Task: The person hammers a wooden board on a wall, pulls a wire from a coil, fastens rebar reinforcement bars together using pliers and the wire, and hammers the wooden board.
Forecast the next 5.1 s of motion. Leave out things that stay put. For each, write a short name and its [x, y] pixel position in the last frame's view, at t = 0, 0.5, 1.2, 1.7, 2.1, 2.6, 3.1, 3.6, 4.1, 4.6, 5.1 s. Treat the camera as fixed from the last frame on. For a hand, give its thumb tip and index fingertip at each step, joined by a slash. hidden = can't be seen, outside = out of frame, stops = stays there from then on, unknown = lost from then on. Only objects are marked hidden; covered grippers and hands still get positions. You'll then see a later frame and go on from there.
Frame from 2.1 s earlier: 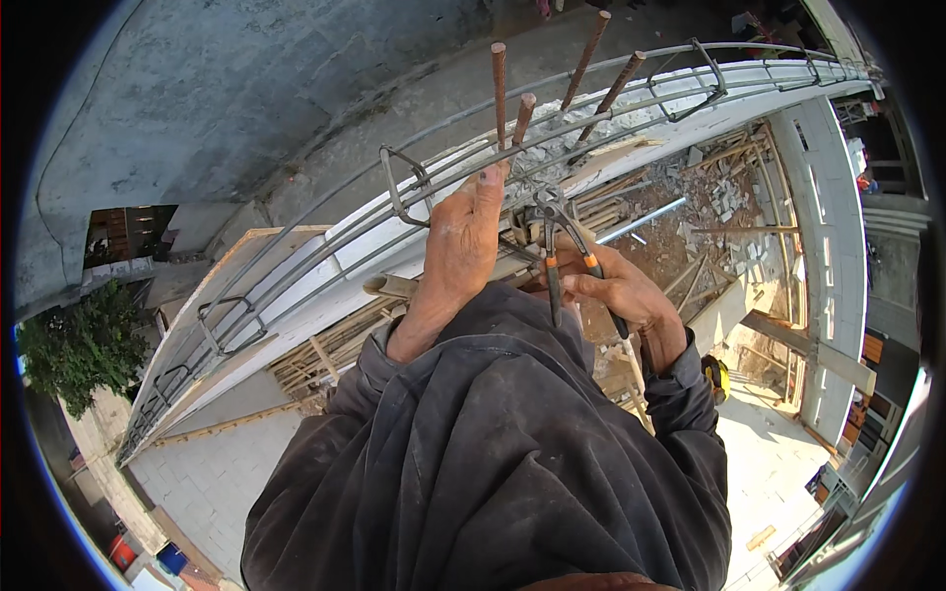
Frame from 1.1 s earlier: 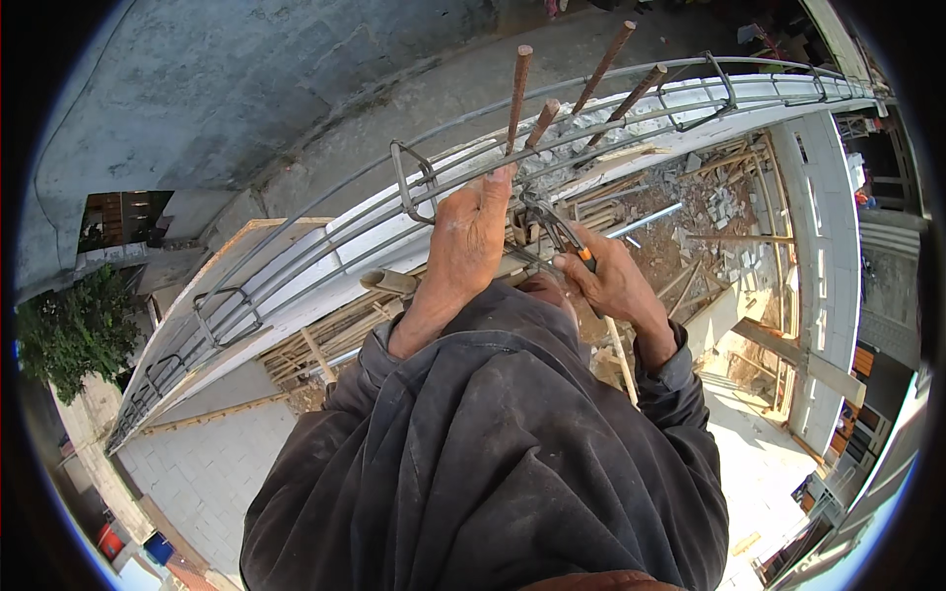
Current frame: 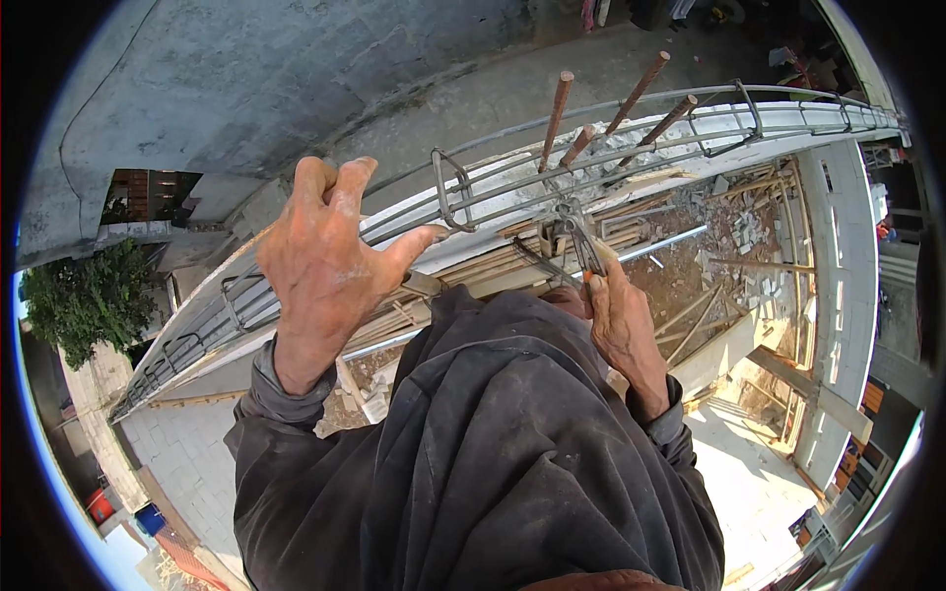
pliers with black and orange handles: [584, 251] [577, 265] [584, 262] [586, 265] [583, 244] [579, 241] [589, 265] [603, 259] [608, 246] [622, 236] [583, 261]
left hand: [434, 234]/[378, 163] [410, 212]/[360, 210] [408, 212]/[363, 210] [413, 216]/[370, 210] [414, 218]/[372, 213] [428, 222]/[375, 209] [420, 221]/[372, 213] [417, 226]/[373, 214] [419, 225]/[373, 213] [423, 218]/[375, 207] [423, 213]/[374, 206]
right hand: [592, 273]/[597, 272] [570, 317]/[573, 273] [585, 316]/[609, 250] [591, 320]/[569, 271] [586, 280]/[608, 224] [592, 281]/[606, 217] [597, 297]/[574, 265] [628, 304]/[636, 252] [643, 301]/[650, 234] [638, 258]/[645, 242] [573, 323]/[587, 263]

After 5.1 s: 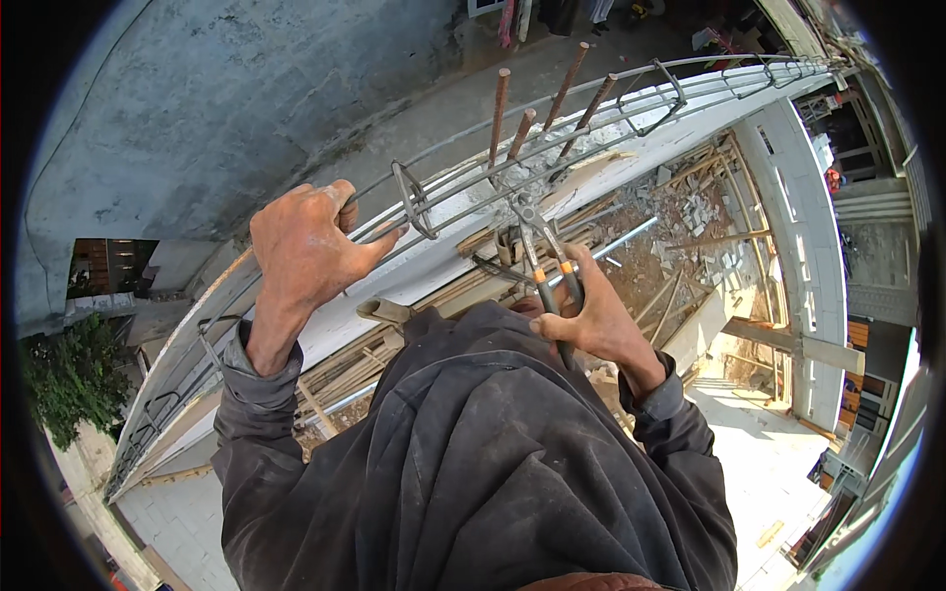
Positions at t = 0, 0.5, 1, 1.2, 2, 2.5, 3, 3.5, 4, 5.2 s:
pliers with black and orange handles: [544, 254] [580, 218] [533, 261] [538, 256] [586, 215] [546, 256] [549, 247] [531, 258] [530, 260] [667, 199]
left hand: [386, 231]/[340, 229] [395, 237]/[344, 227] [390, 227]/[338, 226] [392, 228]/[338, 225] [387, 240]/[344, 231] [384, 231]/[338, 228] [385, 229]/[338, 228] [388, 228]/[339, 225] [389, 226]/[340, 224] [417, 252]/[354, 239]
right hand: [546, 314]/[548, 257] [627, 221]/[617, 200] [541, 293]/[503, 293] [526, 325]/[532, 264] [624, 246]/[612, 190] [565, 273]/[536, 290] [552, 279]/[560, 256] [529, 315]/[525, 279] [559, 276]/[519, 287] [608, 212]/[612, 185]

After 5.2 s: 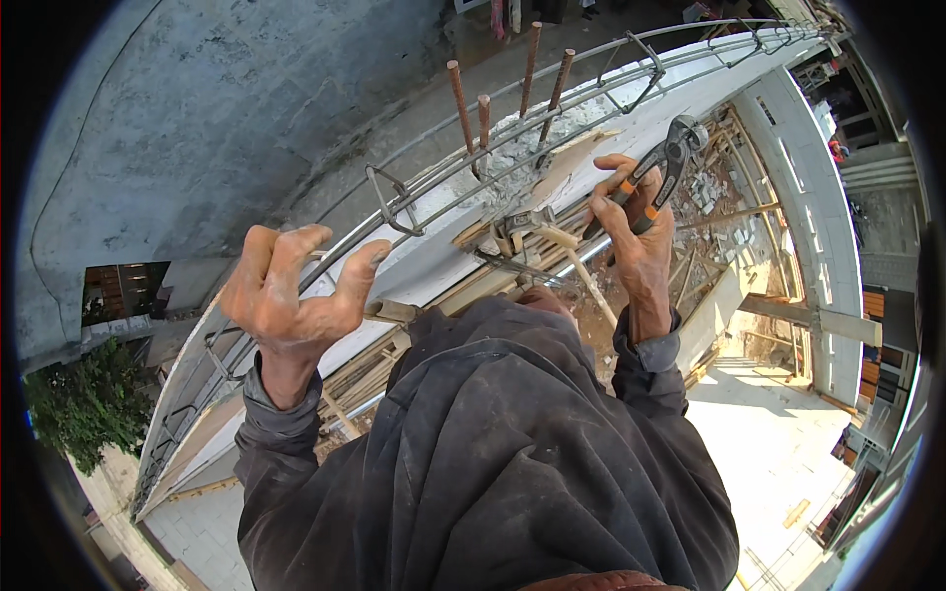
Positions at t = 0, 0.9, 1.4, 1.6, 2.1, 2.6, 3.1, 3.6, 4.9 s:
pliers with black and orange handles: [658, 174] [510, 138] [470, 149] [473, 145] [464, 132] [499, 138] [583, 183] [674, 246] [431, 284]
claw hammer with wooden handle: [544, 228] [544, 228] [544, 228] [544, 228] [544, 228] [544, 228] [544, 228] [544, 228] [537, 193]
left hand: [402, 249]/[339, 241] [466, 292]/[447, 296] [460, 293]/[446, 294] [456, 291]/[444, 293] [460, 266]/[453, 273] [466, 184]/[451, 197] [458, 295]/[437, 295] [477, 279]/[445, 280] [423, 265]/[431, 273]
right hand: [598, 193]/[600, 164] [520, 144]/[535, 137] [500, 156]/[519, 138] [502, 150]/[520, 141] [495, 133]/[499, 142] [473, 140]/[494, 136] [514, 112]/[524, 102] [640, 236]/[637, 210] [540, 215]/[547, 202]

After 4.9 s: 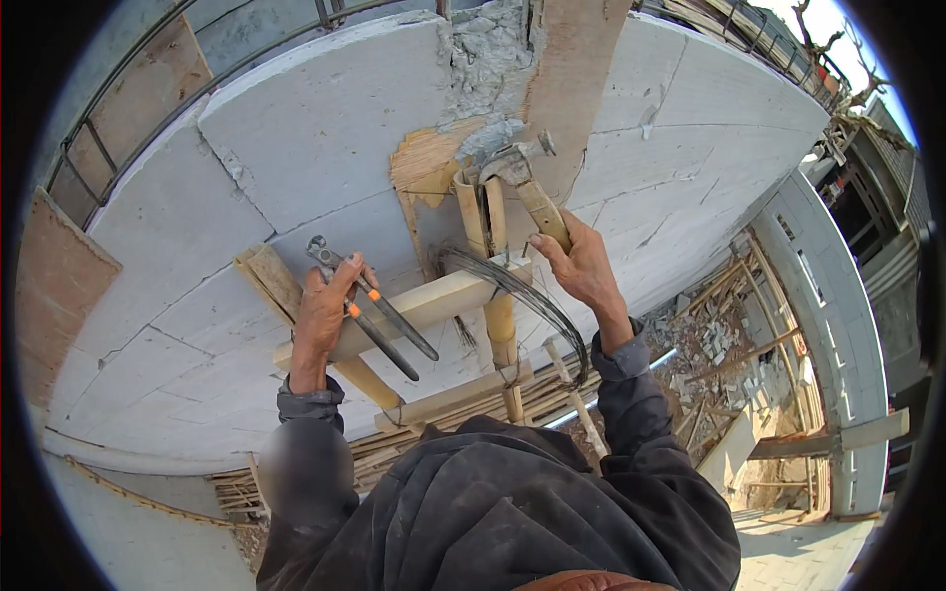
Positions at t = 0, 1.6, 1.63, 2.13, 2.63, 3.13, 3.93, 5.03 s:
pliers with black and orange handles: [359, 295] [374, 319] stops
claw hammer with wooden handle: [532, 192] [627, 6] [612, 14] outside [678, 48] outside [567, 19] [571, 18]
long plywood board: [566, 103] [566, 103] [566, 103] [566, 103] [566, 103] [566, 103] [557, 138] [553, 146]
left hand: [354, 255]/[365, 283] [382, 298]/[392, 303] [382, 297]/[391, 304] [390, 300]/[388, 305] [388, 294]/[386, 304] [382, 299]/[385, 307] [383, 291]/[385, 299] [385, 296]/[379, 297]
right hand: [535, 240]/[547, 228] [622, 54]/[648, 48] [613, 53]/[636, 44] [571, 48]/[582, 33] [647, 32]/[649, 49] [610, 15]/outside [618, 34]/outside [621, 59]/[614, 2]

